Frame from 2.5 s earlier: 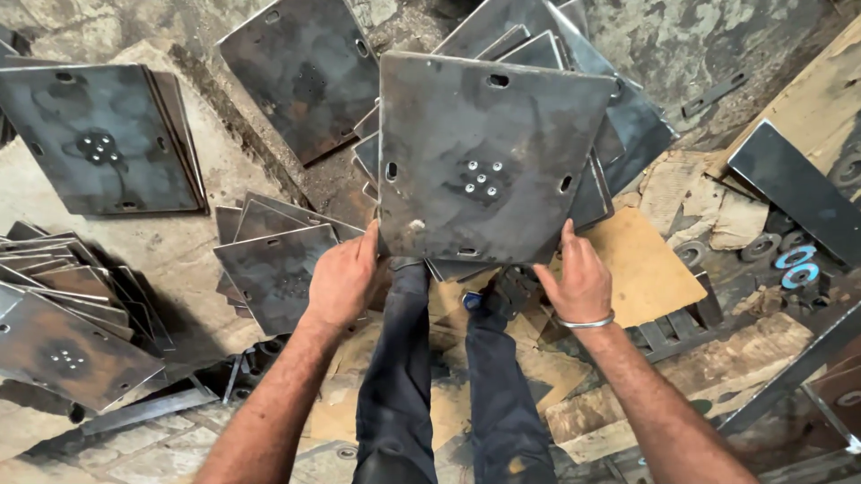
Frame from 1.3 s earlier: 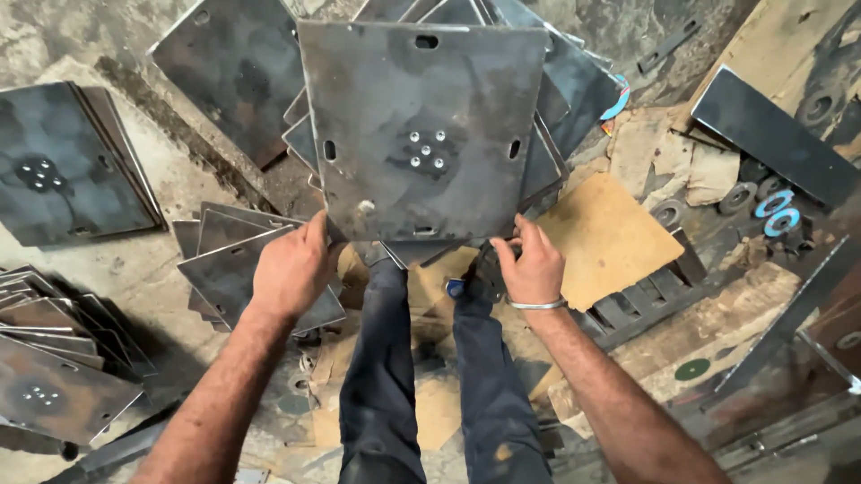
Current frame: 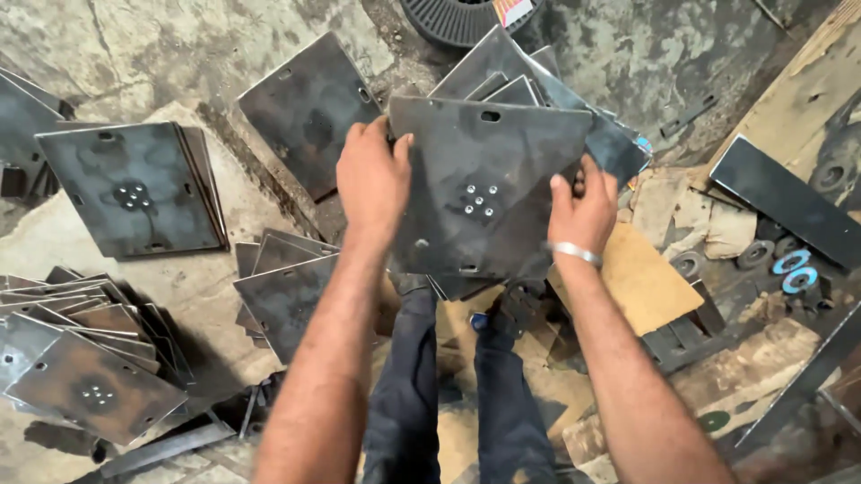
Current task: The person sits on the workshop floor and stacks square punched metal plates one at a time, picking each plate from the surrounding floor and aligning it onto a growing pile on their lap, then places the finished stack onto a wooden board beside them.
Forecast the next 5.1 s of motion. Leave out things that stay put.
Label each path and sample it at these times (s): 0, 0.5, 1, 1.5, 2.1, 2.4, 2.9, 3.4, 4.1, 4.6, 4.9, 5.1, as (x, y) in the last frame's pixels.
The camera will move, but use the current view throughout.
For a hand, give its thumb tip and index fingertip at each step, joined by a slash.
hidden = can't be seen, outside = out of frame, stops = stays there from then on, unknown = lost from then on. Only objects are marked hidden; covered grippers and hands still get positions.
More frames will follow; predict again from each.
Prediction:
square punched steel plate: (479, 196) (478, 190) (476, 184) (474, 194) (472, 305) (567, 376) (601, 346) (610, 337) (610, 337) (610, 337) (610, 337) hidden
square punched steel plate: hidden hidden hidden hidden (545, 172) (545, 172) (545, 172) (545, 172) (556, 184) (528, 307) (602, 370) (635, 357)
left hand: (404, 135)/(380, 115) (406, 127)/(388, 111) (358, 224)/(347, 213) (393, 238)/(386, 230) (404, 315)/(394, 297) (567, 373)/(554, 354) (599, 336)/(589, 322) (595, 358)/(596, 342) (505, 245)/(480, 229) (510, 320)/(488, 320) (624, 354)/(611, 335) (657, 343)/(655, 322)
right hand: (553, 180)/(579, 157) (556, 161)/(575, 148) (546, 227)/(567, 210) (523, 256)/(548, 246) (531, 391)/(522, 359) (544, 446)/(539, 433) (575, 386)/(576, 394) (569, 396)/(577, 402) (614, 208)/(666, 190) (580, 337)/(571, 346) (591, 403)/(581, 410) (614, 386)/(606, 394)

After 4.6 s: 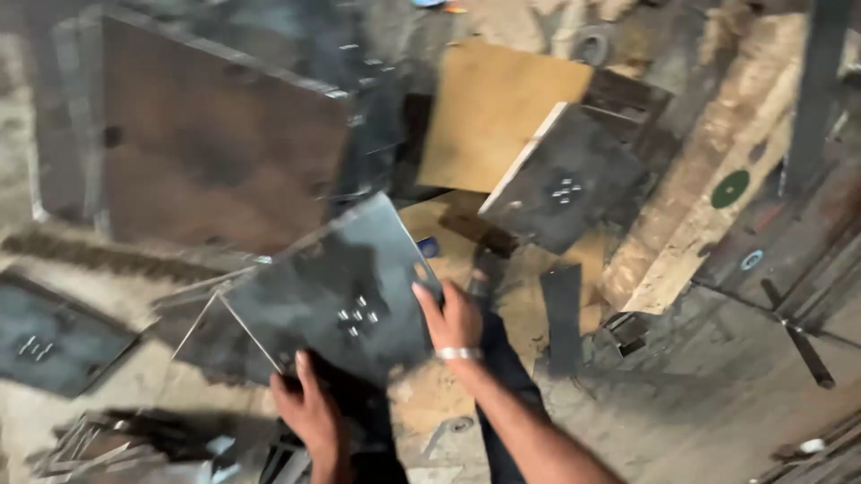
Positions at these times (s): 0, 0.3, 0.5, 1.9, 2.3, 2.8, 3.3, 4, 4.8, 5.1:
square punched steel plate: (350, 309) (538, 263) (590, 205) (569, 180) (568, 172) (572, 170) (567, 169) (575, 161) (580, 166) (596, 166)
left hand: (305, 354)/(309, 358) (501, 253)/(480, 243) (565, 191)/(543, 173) (513, 215)/(510, 188) (519, 212)/(509, 195) (520, 208)/(508, 195) (520, 209)/(502, 197) (525, 202)/(512, 187) (522, 206)/(514, 192) (554, 232)/(535, 235)
right hand: (421, 290)/(440, 294) (567, 295)/(577, 301) (604, 246)/(614, 254) (565, 254)/(592, 235) (571, 246)/(598, 233) (574, 246)/(604, 231) (570, 245)/(596, 229) (581, 237)/(605, 228) (583, 240)/(607, 229) (640, 159)/(657, 143)

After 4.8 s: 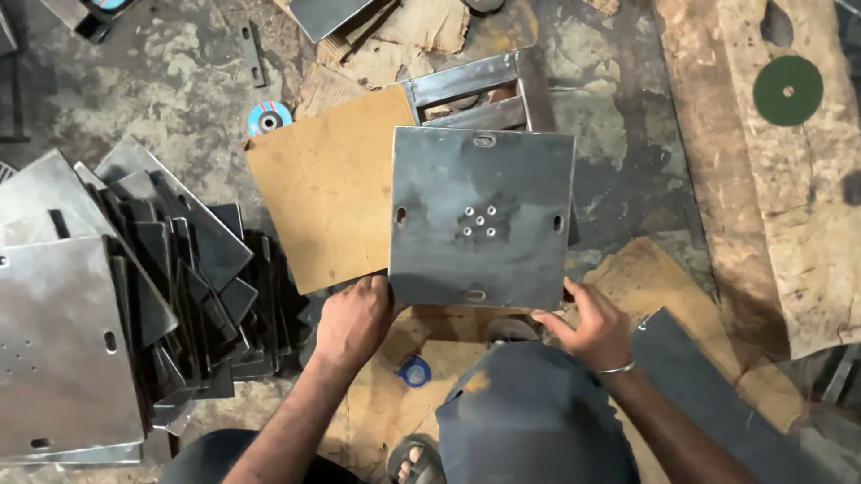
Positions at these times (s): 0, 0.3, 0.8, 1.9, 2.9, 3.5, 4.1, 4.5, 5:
left hand: (403, 306)/(377, 295) (466, 320)/(456, 331) (464, 294)/(458, 323) (404, 155)/(396, 144) (407, 155)/(399, 137) (468, 297)/(485, 260) (468, 306)/(484, 262) (474, 309)/(485, 262) (467, 304)/(483, 273)
right hand: (540, 309)/(569, 277) (508, 175)/(511, 144) (484, 147)/(490, 132) (551, 172)/(563, 160) (492, 151)/(494, 127) (497, 143)/(493, 134) (503, 145)/(499, 135) (502, 149)/(500, 140) (498, 148)/(504, 142)

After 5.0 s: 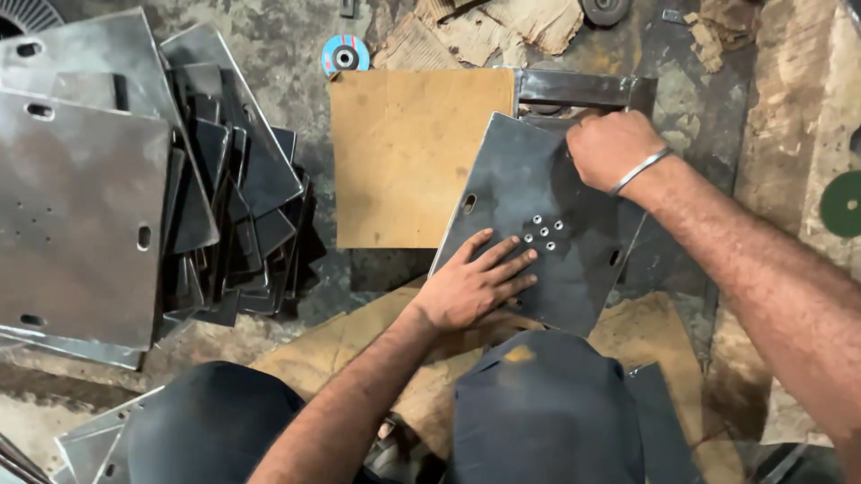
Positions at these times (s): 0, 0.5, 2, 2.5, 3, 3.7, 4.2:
square punched steel plate: (542, 229) (540, 228) (529, 210) (530, 206) (535, 202) stops
left hand: (506, 301)/(532, 274) (500, 303)/(529, 275) (423, 281)/(410, 268) (426, 279)/(412, 264) (438, 272)/(422, 246) (444, 270)/(430, 243) (452, 271)/(439, 240)
right hand: (583, 152)/(589, 147) (579, 148)/(591, 142) (558, 315)/(595, 292) (559, 312)/(595, 294) (557, 304)/(595, 283) (557, 303)/(596, 285) (557, 305)/(592, 290)

